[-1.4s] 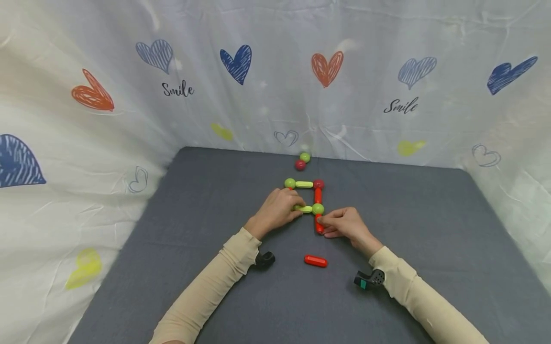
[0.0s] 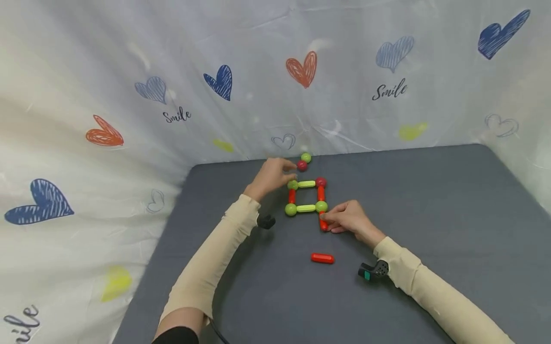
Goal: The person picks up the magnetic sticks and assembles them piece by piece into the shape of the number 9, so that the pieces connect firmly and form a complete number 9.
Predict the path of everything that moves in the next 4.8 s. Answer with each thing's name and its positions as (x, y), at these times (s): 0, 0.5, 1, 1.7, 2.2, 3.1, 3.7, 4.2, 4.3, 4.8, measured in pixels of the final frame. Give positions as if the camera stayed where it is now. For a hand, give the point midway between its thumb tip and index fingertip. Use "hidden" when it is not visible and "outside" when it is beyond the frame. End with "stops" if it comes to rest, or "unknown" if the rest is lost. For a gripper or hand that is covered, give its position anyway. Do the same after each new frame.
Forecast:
red magnetic ball: (302, 166) (303, 166) (294, 163) (287, 206) (320, 237) (324, 235) stops
left hand: (295, 174) (302, 165) (292, 163) (284, 207) (319, 239) (322, 236) (321, 236) (319, 235) (319, 237) (322, 258)
right hand: (321, 221) (321, 220) (321, 219) (321, 220) (322, 218) (321, 218) (324, 224) (320, 239) stops

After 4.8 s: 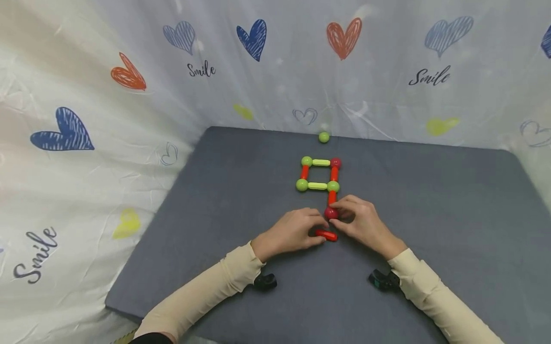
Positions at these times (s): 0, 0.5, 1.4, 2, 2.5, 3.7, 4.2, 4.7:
red magnetic stick: (326, 235) (319, 228) (317, 213) stops
green magnetic ball: (324, 137) (324, 137) (324, 137) (324, 137) (324, 137) (325, 137) (307, 136) (292, 205)
left hand: (325, 234) (319, 231) (316, 216) (319, 216) (318, 217) (324, 140) (309, 141) (291, 207)

